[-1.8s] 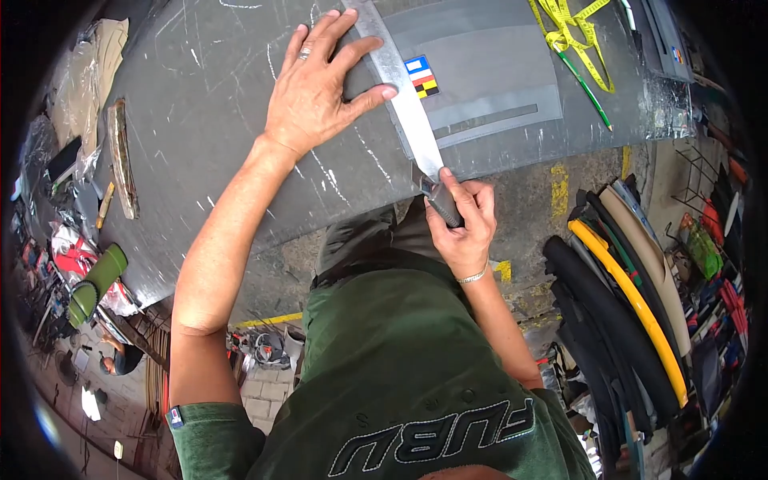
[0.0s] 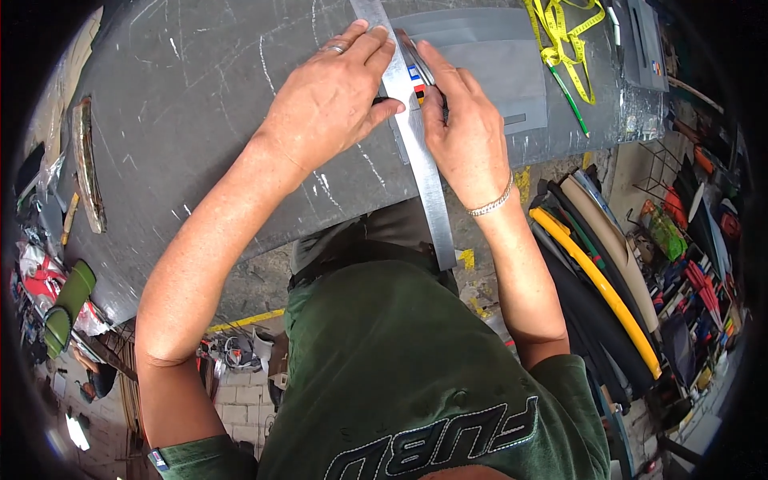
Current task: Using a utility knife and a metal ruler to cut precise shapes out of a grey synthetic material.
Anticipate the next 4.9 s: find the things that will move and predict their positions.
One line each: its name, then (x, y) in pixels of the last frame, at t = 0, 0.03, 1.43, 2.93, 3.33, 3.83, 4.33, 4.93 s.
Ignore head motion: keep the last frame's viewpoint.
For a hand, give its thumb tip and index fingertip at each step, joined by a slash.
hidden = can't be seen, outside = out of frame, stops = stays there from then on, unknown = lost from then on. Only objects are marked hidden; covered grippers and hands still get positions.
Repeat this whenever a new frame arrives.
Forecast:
right hand: (437, 94)/(428, 47) (437, 94)/(428, 48) (440, 98)/(426, 49) outside outside outside outside outside

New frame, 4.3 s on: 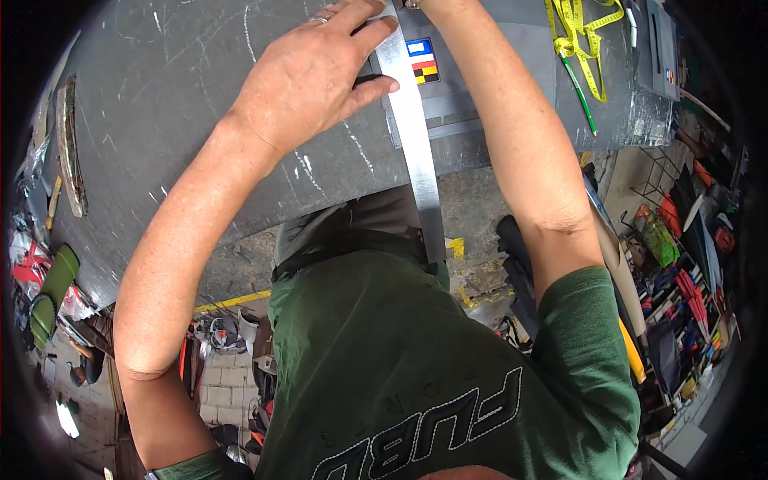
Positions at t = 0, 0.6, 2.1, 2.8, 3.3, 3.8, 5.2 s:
long metal ruler: (404, 96) (403, 96) (155, 98) (144, 75) stops
grey synthetic panel with flag patch: (454, 67) (454, 67) (454, 67) (345, 43) (365, 94) (389, 64) (377, 52)
left hand: (396, 81)/(392, 20) (393, 83)/(390, 22) (185, 58)/(173, 34) outside (375, 7)/outside unknown

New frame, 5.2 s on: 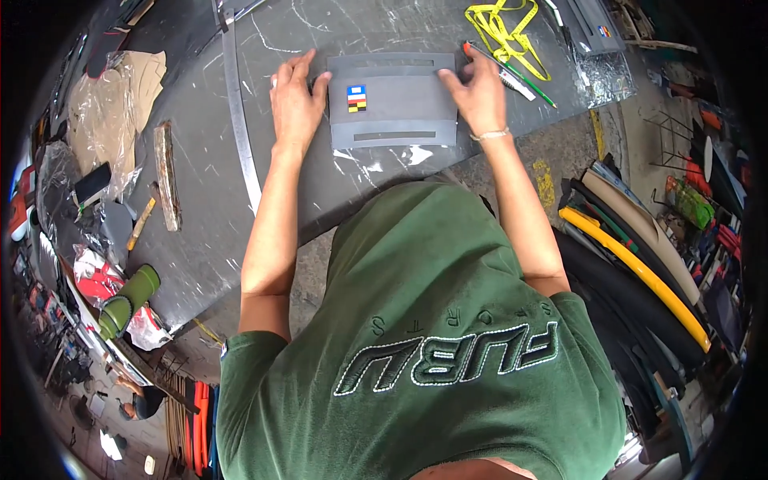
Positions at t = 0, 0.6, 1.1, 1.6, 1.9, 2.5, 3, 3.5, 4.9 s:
utility knife: (506, 76) (510, 68) (465, 103) (393, 99) (391, 93) (386, 88) (385, 84) (477, 81) hidden
grey synthetic panel with flag patch: (392, 100) (394, 99) (392, 99) (392, 102) (392, 103) (391, 105) (391, 105) (393, 104) (347, 40)
left hand: (334, 75)/(319, 53) (351, 67)/(349, 62) (346, 69)/(338, 64) (341, 64)/(335, 66) (342, 64)/(334, 68) (347, 65)/(338, 67) (344, 67)/(340, 67) (264, 99)/(267, 108) (266, 102)/(249, 61)
right hand: (446, 73)/(474, 51) (508, 77)/(517, 64) (485, 98)/(472, 80) (401, 109)/(388, 85) (394, 104)/(382, 79) (395, 100)/(385, 76) (393, 94)/(386, 70) (481, 94)/(489, 74) (521, 21)/outside

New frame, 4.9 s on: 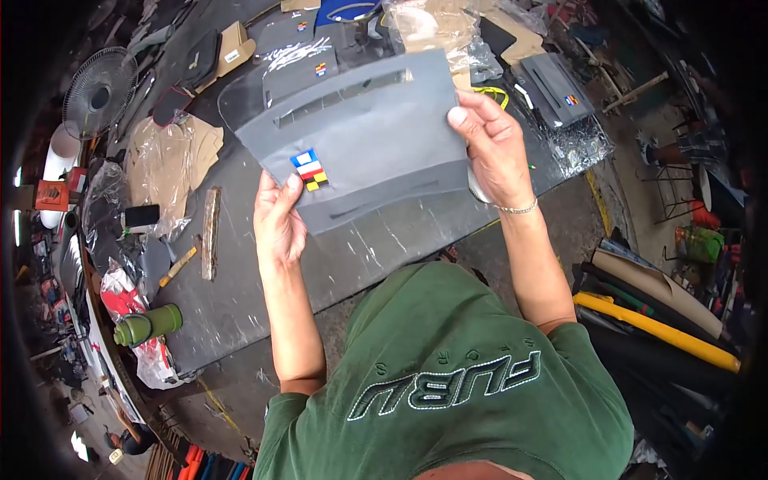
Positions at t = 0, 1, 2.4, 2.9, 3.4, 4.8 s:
grey synthetic panel with flag patch: (356, 142) (357, 136) (379, 139) (488, 100) (578, 66) (551, 89)
left hand: (301, 178)/(292, 149) (363, 222)/(356, 211) (332, 103)/(341, 94) (451, 135)/(429, 111) (554, 85)/(524, 64) (540, 113)/(524, 104)
right hand: (457, 113)/(447, 91) (503, 125)/(501, 114) (436, 177)/(433, 166) (519, 145)/(516, 139) (600, 101)/(599, 93) (570, 116)/(566, 122)

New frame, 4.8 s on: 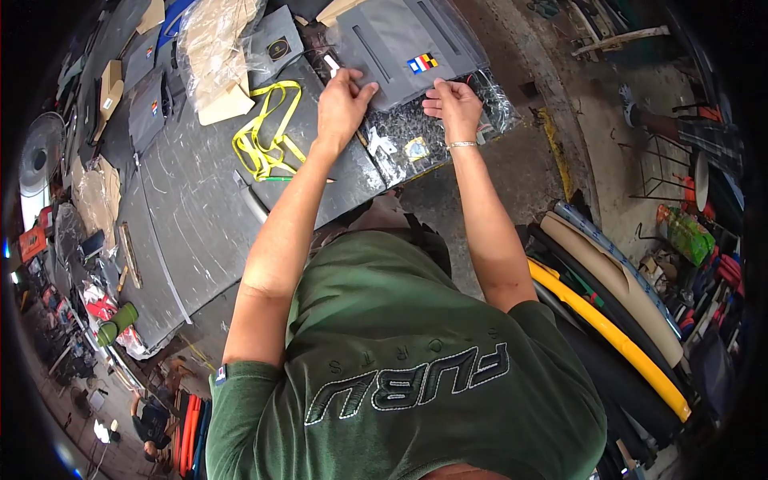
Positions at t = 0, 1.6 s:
left hand: (379, 85)/(358, 77) (345, 31)/(340, 28)

